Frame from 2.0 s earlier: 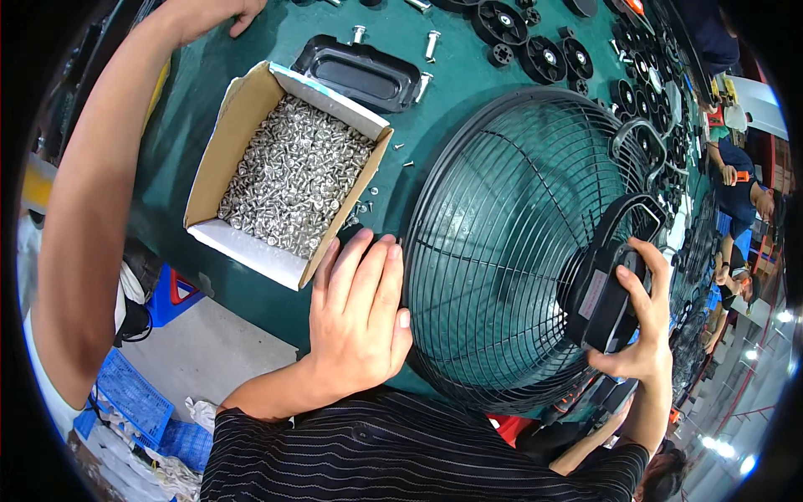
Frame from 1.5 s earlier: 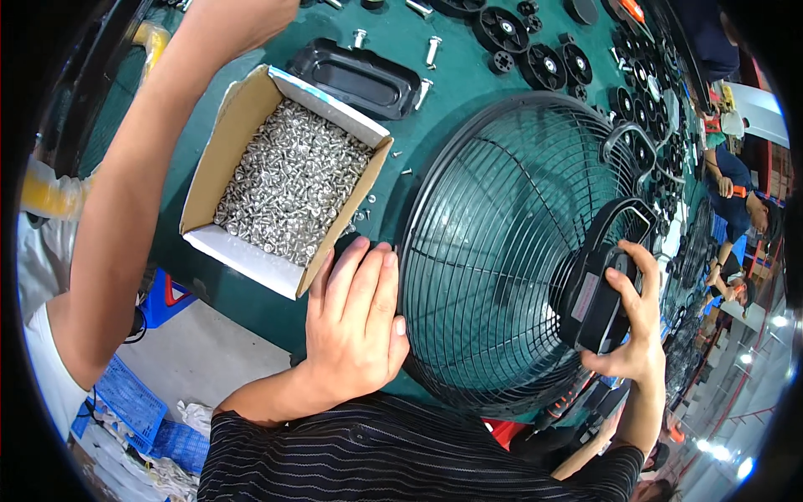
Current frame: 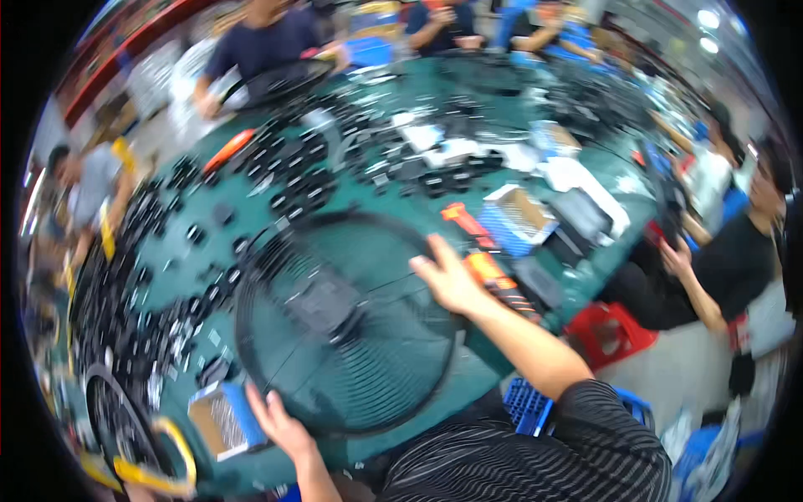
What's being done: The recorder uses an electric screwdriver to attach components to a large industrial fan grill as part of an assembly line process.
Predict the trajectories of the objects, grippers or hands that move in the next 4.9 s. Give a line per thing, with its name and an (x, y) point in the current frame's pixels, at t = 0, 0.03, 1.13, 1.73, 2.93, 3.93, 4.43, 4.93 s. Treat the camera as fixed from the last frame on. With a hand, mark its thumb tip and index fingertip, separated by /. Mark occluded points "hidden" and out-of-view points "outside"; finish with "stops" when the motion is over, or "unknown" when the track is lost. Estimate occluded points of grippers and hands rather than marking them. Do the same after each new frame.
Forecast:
black wire fan grill with motor: (349, 324) (350, 323) (380, 312) (369, 339) (354, 349) (402, 351) stops
orange and black electric screwdriver: (499, 284) (499, 284) (499, 284) (499, 284) (499, 284) (496, 288) (536, 277) (648, 322)
left hand: (271, 395)/(252, 379) (267, 396)/(250, 380) (328, 188)/(336, 168) (203, 369)/(203, 344) (169, 395)/(171, 377) (210, 398)/(201, 376) (198, 404)/(200, 392) (203, 394)/(199, 392)
right hand: (421, 261)/(439, 238) (413, 265)/(431, 242) (419, 367)/(448, 321) (454, 417)/(470, 336) (463, 416)/(470, 345) (497, 312)/(506, 282) (526, 307)/(540, 258) (630, 365)/(623, 302)

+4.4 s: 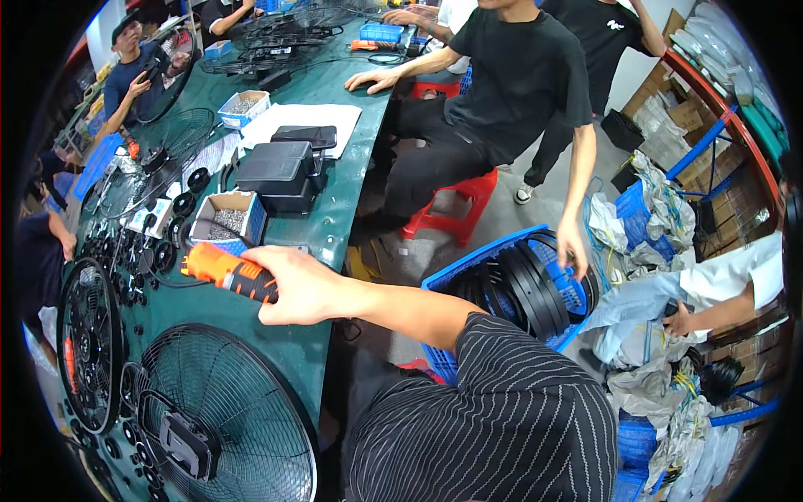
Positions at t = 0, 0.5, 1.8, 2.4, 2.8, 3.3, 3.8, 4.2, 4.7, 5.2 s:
orange and black electric screwdriver: (245, 279) (255, 291) (253, 378) (209, 282) (179, 320) (164, 347) (147, 394) (152, 379) (169, 359) (167, 326)
small silver screw: hidden hidden (306, 464) (223, 333) (245, 344) (235, 352) (225, 360) (216, 367) (217, 359) (219, 351)
left hand: outside outside (309, 472)/(301, 464) (224, 345)/(216, 335) (232, 351)/(240, 342) (235, 347)/(235, 340) (244, 348)/(250, 325) (237, 346)/(248, 341) (239, 352)/(253, 332) (236, 334)/(245, 332)
right hand: (266, 308)/(243, 255) (229, 388)/(194, 313) (299, 382)/(239, 312) (191, 245)/(159, 221) (173, 295)/(138, 280) (146, 343)/(129, 307) (155, 399)/(124, 355) (158, 384)/(132, 339) (196, 372)/(163, 339) (204, 345)/(164, 328)

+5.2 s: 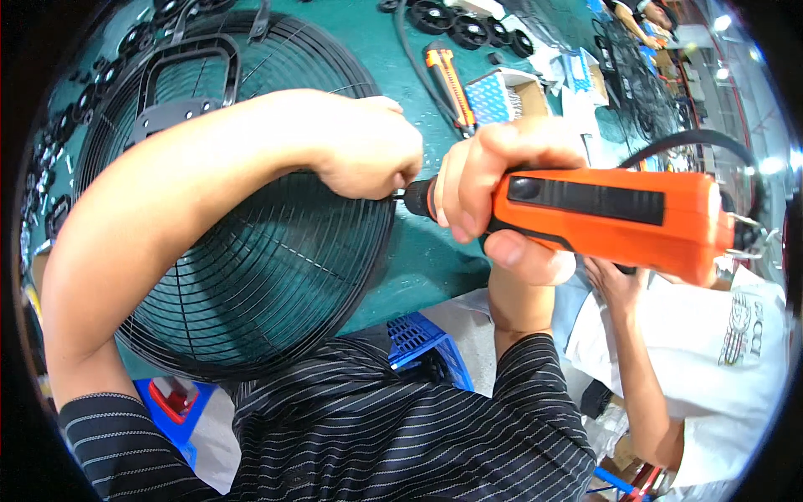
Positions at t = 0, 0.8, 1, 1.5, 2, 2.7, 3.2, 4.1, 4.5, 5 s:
black wire fan grill with motor: (238, 213) (221, 205) (219, 220) (214, 221) (210, 200) stops
orange and black electric screwdriver: (565, 211) (534, 288) (533, 291) (514, 313) (526, 276) (524, 294) (526, 476) (450, 454) (431, 445) (380, 436)
small silver screw: hidden hidden hidden hidden hidden hidden (278, 393) (320, 408) (314, 350) (279, 352)
left hand: (394, 184)/(393, 188) (239, 382)/(175, 338) (247, 379)/(188, 335) (229, 370)/(172, 327) (68, 308)/(60, 291) (80, 341)/(80, 352) (282, 393)/(267, 398) (319, 413)/(306, 407) (318, 348)/(277, 363) (320, 340)/(278, 338)
right hand: (495, 259)/(487, 135) (466, 263)/(515, 224) (482, 254)/(532, 218) (466, 270)/(531, 224) (500, 255)/(536, 210) (445, 275)/(500, 243) (469, 501)/(516, 473) (484, 498)/(522, 453) (443, 500)/(482, 490) (392, 486)/(389, 473)

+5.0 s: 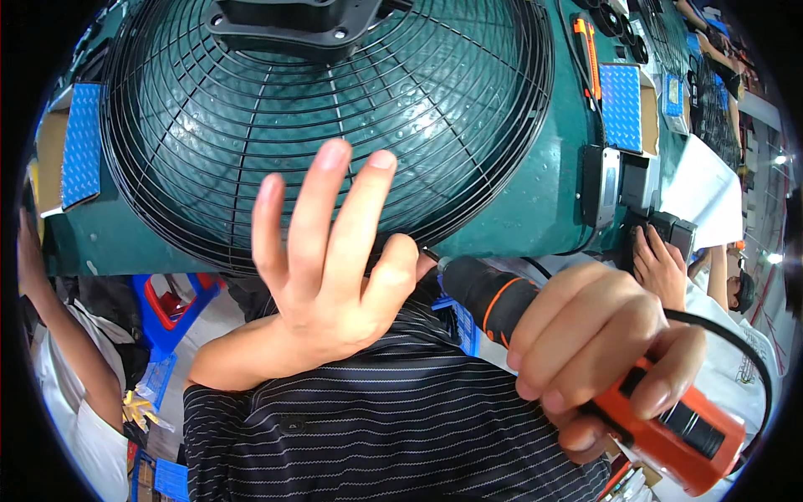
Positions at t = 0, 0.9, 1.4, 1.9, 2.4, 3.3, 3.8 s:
black wire fan grill with motor: (324, 94) (303, 106) (335, 53) (374, 46) (361, 65) stops
orange and black electric screwdriver: (590, 370) (538, 402) (665, 311) (624, 280) (624, 293) (637, 334) (671, 370)
small silver screw: (423, 250) (373, 268) hidden hidden hidden hidden hidden
left hand: (435, 253)/(389, 237) (335, 275)/(314, 202) (217, 275)/(225, 168) (276, 259)/(296, 165) (60, 163)/(57, 146) (58, 163)/(61, 156) (252, 317)/(254, 306)
right hand: (555, 440)/(656, 397) (493, 417)/(583, 427) (649, 306)/(694, 275) (575, 240)/(624, 226) (621, 264)/(656, 241) (620, 310)/(668, 279) (633, 422)/(696, 320)

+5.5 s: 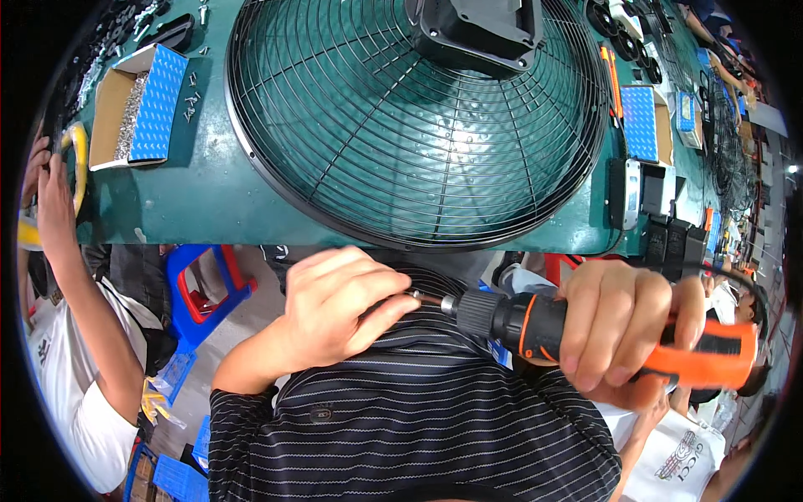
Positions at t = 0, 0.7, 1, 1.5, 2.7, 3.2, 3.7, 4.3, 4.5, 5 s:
black wire fan grill with motor: (420, 94) (420, 94) (414, 120) (420, 114) (431, 62) stops
orange and black electric screwdriver: (602, 336) (540, 330) (497, 338) (511, 362) (626, 153) (628, 263) (625, 242) (681, 333) (697, 348) (612, 355)
small silver screw: (415, 295) (356, 222) (332, 220) (343, 230) hidden hidden hidden (510, 225) stops
left hand: (414, 307)/(401, 288) (396, 259)/(362, 213) (373, 258)/(365, 179) (378, 254)/(371, 180) (259, 141)/(223, 113) (122, 83)/(112, 76) (132, 78)/(128, 69) (214, 183)/(205, 157) (390, 328)/(380, 313) (405, 345)/(404, 323)
right hand: (637, 403)/(683, 336) (511, 443)/(598, 379) (454, 433)/(523, 391) (454, 430)/(486, 427) (610, 143)/(602, 134) (607, 235)/(646, 232) (601, 242)/(644, 217) (648, 340)/(674, 301) (647, 399)/(696, 334) (686, 399)/(707, 324)

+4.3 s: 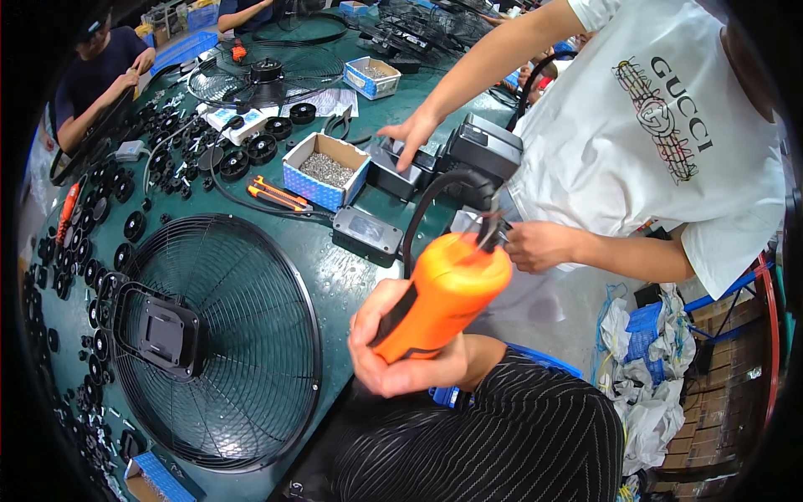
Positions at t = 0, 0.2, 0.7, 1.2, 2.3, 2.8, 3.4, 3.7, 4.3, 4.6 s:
black wire fan grill with motor: (213, 341) (213, 341) (213, 341) (213, 341) (222, 361) (215, 362) (193, 357) (192, 364) (199, 362) (202, 361)
orange and black electric screwdriver: (433, 307) (367, 383) (337, 449) (288, 451) (204, 493) outside outside (259, 496) (354, 283) (349, 315)
small silver screw: hidden (330, 484) (334, 489) (314, 476) (229, 497) (229, 495) hidden hidden hidden hidden
left hand: (222, 501)/(208, 495) (332, 492)/(317, 491) (346, 492)/(327, 487) (322, 482)/(308, 476) (255, 477)/(206, 446) (248, 469)/(211, 448) (252, 466)/(211, 440) (271, 468)/(225, 439) (183, 429)/(154, 426) (173, 425)/(155, 427)
right hand: (383, 385)/(362, 339) (369, 461)/(314, 412) (369, 452)/(304, 401) (275, 461)/(230, 404) outside/(163, 485) outside outside outside (328, 294)/(322, 267) (330, 333)/(326, 314)

